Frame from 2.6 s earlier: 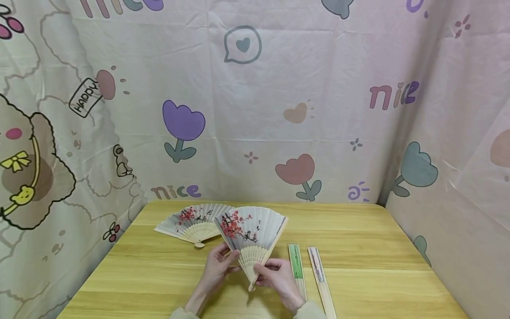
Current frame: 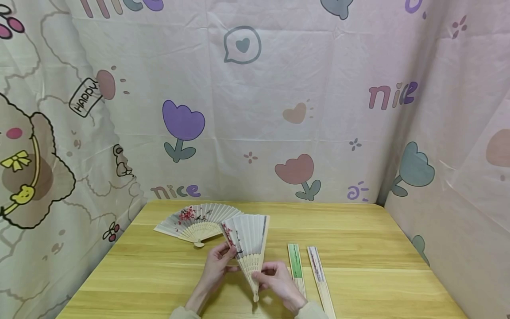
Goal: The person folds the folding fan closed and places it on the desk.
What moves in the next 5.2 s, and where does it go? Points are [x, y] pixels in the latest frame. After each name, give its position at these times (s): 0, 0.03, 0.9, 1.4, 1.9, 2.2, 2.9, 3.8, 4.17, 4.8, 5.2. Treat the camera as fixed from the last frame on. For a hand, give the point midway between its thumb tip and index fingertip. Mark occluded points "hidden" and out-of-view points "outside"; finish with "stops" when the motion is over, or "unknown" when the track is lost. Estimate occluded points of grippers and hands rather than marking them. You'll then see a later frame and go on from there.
white floral folding fan: [249, 249] [249, 249] [247, 253] [248, 254] [247, 255] [246, 256] [244, 257] [244, 262] [244, 264] [252, 267] [263, 268]
left hand: [232, 250] [232, 250] [233, 249] [233, 249] [234, 249] [236, 248] [234, 248] [238, 249] [237, 248] [245, 242] [257, 239]
right hand: [246, 279] [246, 279] [244, 283] [244, 288] [243, 287] [244, 288] [242, 296] [243, 298] [244, 300] [250, 295] [262, 297]

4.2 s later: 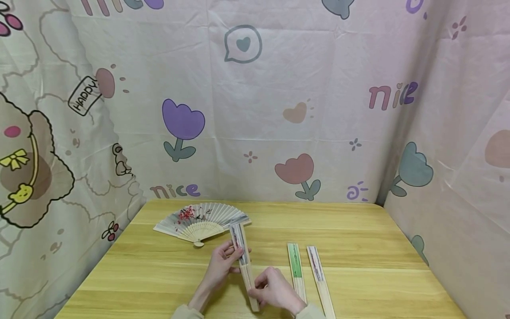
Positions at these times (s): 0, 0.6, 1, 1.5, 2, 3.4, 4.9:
white floral folding fan: [245, 264] [252, 266] [262, 267] [269, 270] [271, 274] [273, 270] [273, 270]
left hand: [237, 248] [245, 242] [257, 238] [264, 244] [266, 246] [260, 243] [166, 230]
right hand: [244, 300] [250, 295] [262, 297] [269, 300] [271, 300] [272, 286] [220, 242]

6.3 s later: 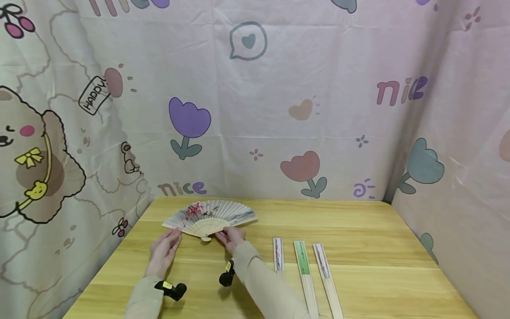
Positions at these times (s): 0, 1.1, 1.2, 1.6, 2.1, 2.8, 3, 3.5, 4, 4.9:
white floral folding fan: [208, 218] [209, 213] [210, 212] [217, 208] [228, 206] [247, 210] [253, 211] [262, 217] [266, 220] [266, 224]
left hand: [167, 233] [174, 224] [176, 223] [182, 223] [191, 221] [211, 223] [217, 224] [229, 227] [234, 228] [236, 230]
right hand: [218, 229] [219, 228] [221, 227] [229, 223] [238, 226] [254, 231] [260, 233] [269, 239] [272, 242] [272, 245]

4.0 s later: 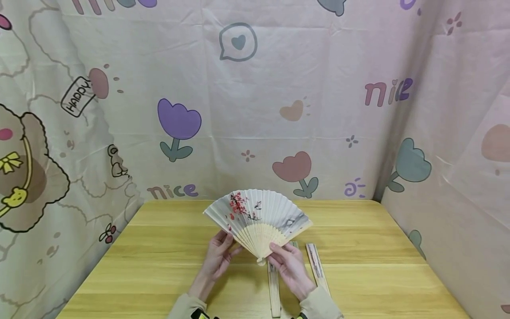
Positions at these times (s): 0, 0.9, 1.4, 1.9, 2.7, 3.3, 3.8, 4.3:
white floral folding fan: [258, 222] [259, 225] [260, 223] [261, 222] [259, 227] [260, 230] stops
left hand: [226, 231] [228, 233] [229, 232] [229, 232] [231, 233] [235, 232] stops

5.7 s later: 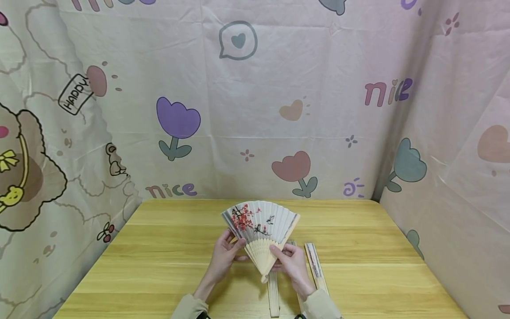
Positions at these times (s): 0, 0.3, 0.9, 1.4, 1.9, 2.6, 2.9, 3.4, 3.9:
right hand: [266, 250] [267, 252] [263, 257] [261, 260] [259, 261] [259, 261] [258, 261] [256, 264] [256, 265]

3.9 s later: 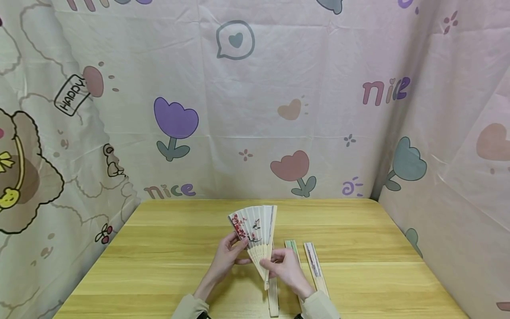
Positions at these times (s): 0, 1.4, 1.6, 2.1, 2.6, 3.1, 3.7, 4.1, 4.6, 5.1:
white floral folding fan: [257, 240] [256, 244] [256, 243] [256, 243] [255, 244] [253, 246] [253, 247] [253, 248] [251, 253] [252, 254]
right hand: [255, 265] [256, 274] [254, 274] [254, 271] [257, 274] [253, 276] [255, 279] [255, 279] [254, 283] [254, 285]

